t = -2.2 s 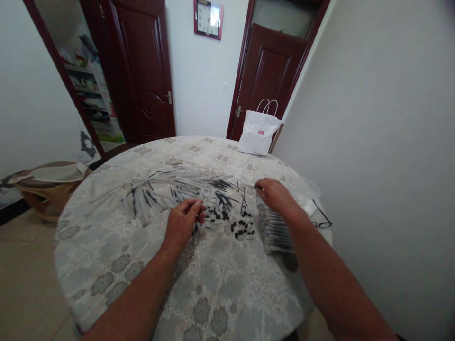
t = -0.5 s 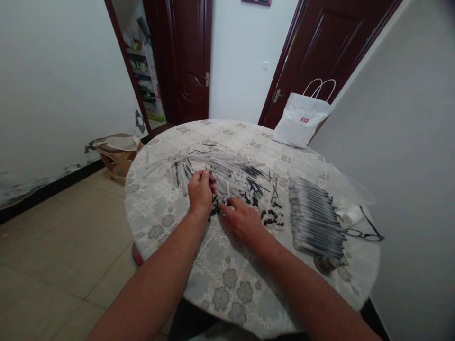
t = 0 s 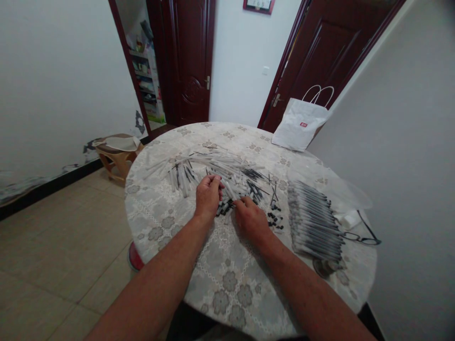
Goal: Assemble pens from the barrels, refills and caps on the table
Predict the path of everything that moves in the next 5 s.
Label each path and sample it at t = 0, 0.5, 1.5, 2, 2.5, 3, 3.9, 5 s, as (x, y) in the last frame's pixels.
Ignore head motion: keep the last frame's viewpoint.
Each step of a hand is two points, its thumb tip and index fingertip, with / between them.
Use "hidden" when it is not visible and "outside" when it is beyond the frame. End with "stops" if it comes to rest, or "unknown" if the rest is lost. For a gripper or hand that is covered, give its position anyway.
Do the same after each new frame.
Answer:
translucent pen barrel: (225, 188) (237, 193) (233, 189) (222, 183) (223, 182) (224, 185) (225, 183) (231, 186)
left hand: (221, 177)/(221, 181) (242, 188)/(241, 191) (240, 188)/(238, 188) (228, 179)/(226, 182) (230, 180)/(228, 182) (233, 182)/(231, 184) (233, 181)/(231, 183) (240, 188)/(236, 186)
right hand: (237, 208)/(234, 206) (259, 195)/(254, 192) (268, 205)/(269, 206) (257, 204)/(256, 204) (258, 203)/(258, 203) (258, 203)/(257, 203) (251, 209)/(249, 208) (272, 206)/(268, 205)

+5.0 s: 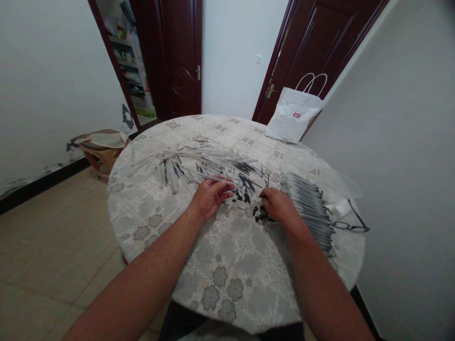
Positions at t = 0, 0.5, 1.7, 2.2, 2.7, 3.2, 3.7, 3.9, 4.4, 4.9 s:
left hand: (229, 182)/(225, 180) (231, 182)/(227, 180) (237, 187)/(234, 185) (237, 188)/(236, 189) (240, 190)/(237, 190) stops
right hand: (264, 199)/(260, 198) (259, 208)/(255, 208) (242, 193)/(242, 190) (244, 194)/(241, 192) (247, 193)/(243, 199) (248, 194)/(244, 200) (246, 196)/(245, 197) (245, 197)/(243, 200) stops

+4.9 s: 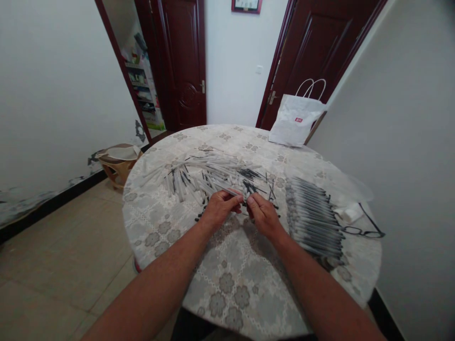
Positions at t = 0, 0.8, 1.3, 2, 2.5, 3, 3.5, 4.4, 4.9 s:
translucent pen barrel: (230, 191) (263, 185) (252, 187) (236, 189) (229, 191) (234, 191) (270, 188) (307, 180) hidden
left hand: (244, 198)/(243, 199) (245, 215)/(246, 216) (215, 180)/(214, 178) (218, 182)/(216, 180) (218, 180)/(217, 181) (225, 183)/(225, 181) (232, 188)/(232, 191) (231, 192)/(232, 194) (231, 194)/(232, 195)
right hand: (249, 200)/(248, 209) (271, 187)/(267, 187) unknown

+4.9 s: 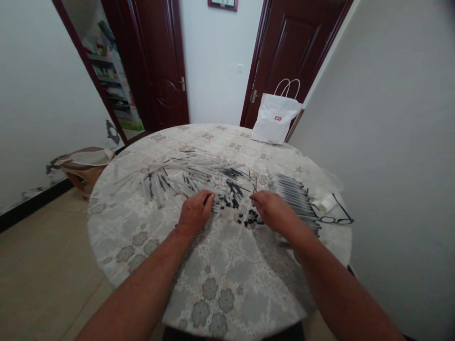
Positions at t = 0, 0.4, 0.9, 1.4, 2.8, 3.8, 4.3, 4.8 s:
translucent pen barrel: hidden hidden hidden hidden hidden (206, 192) (206, 192) (193, 187)
thin black pen refill: hidden hidden hidden hidden hidden hidden (241, 188) (222, 194)
left hand: (213, 196)/(214, 197) (209, 197)/(210, 194) (210, 196)/(211, 194) (217, 201)/(219, 198) (210, 195)/(212, 194) (206, 186)/(206, 190) (212, 190)/(211, 190) (199, 183)/(198, 186)
right hand: (256, 201)/(252, 199) (230, 220)/(225, 219) (220, 225)/(219, 225) (227, 211)/(224, 210) (235, 205)/(233, 205) (244, 201)/(247, 202) (247, 199)/(249, 201) (234, 204)/(234, 203)

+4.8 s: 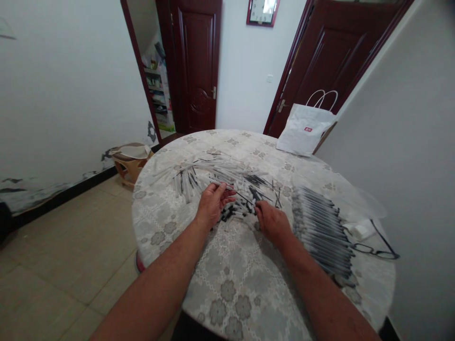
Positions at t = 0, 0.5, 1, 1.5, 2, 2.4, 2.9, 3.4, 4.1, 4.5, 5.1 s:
translucent pen barrel: (221, 187) (225, 191) (244, 204) (228, 187) (229, 189) (231, 190) (232, 195) (232, 196) (233, 196) (235, 196) (237, 197)
left hand: (227, 183)/(225, 186) (231, 186)/(229, 188) (250, 207)/(249, 206) (230, 186)/(230, 188) (235, 191)/(234, 189) (237, 193)/(237, 191) (241, 197)/(242, 194) (244, 199)/(243, 196) (245, 201)/(245, 199) stops
right hand: (256, 210)/(256, 209) (260, 209)/(257, 207) (258, 210)/(258, 212) (268, 223)/(264, 221) (260, 223)/(261, 224) (254, 199)/(256, 198) (250, 203)/(251, 200) (252, 204)/(252, 201) (252, 204)/(250, 205) (252, 206)/(253, 202) (254, 205)/(251, 210)

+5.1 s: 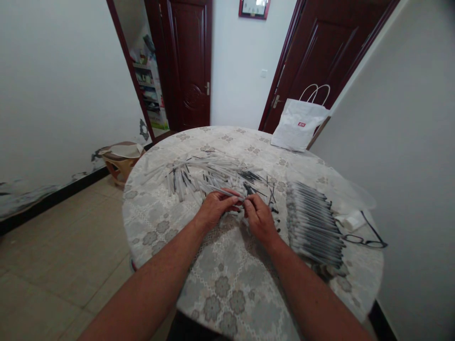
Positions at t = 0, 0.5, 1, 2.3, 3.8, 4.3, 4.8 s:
translucent pen barrel: (230, 194) (231, 194) (231, 194) (259, 173) (233, 190) (229, 194) (230, 194)
left hand: (239, 199)/(240, 197) (240, 200)/(240, 198) (240, 200)/(241, 198) (246, 225)/(251, 223) (214, 181)/(212, 177) (217, 182)/(216, 180) (219, 182)/(218, 180)
right hand: (247, 202)/(245, 206) (247, 203)/(244, 208) (248, 202)/(245, 208) (272, 190)/(266, 192) (250, 202)/(248, 197) (242, 207)/(237, 201) (242, 203)/(238, 204)

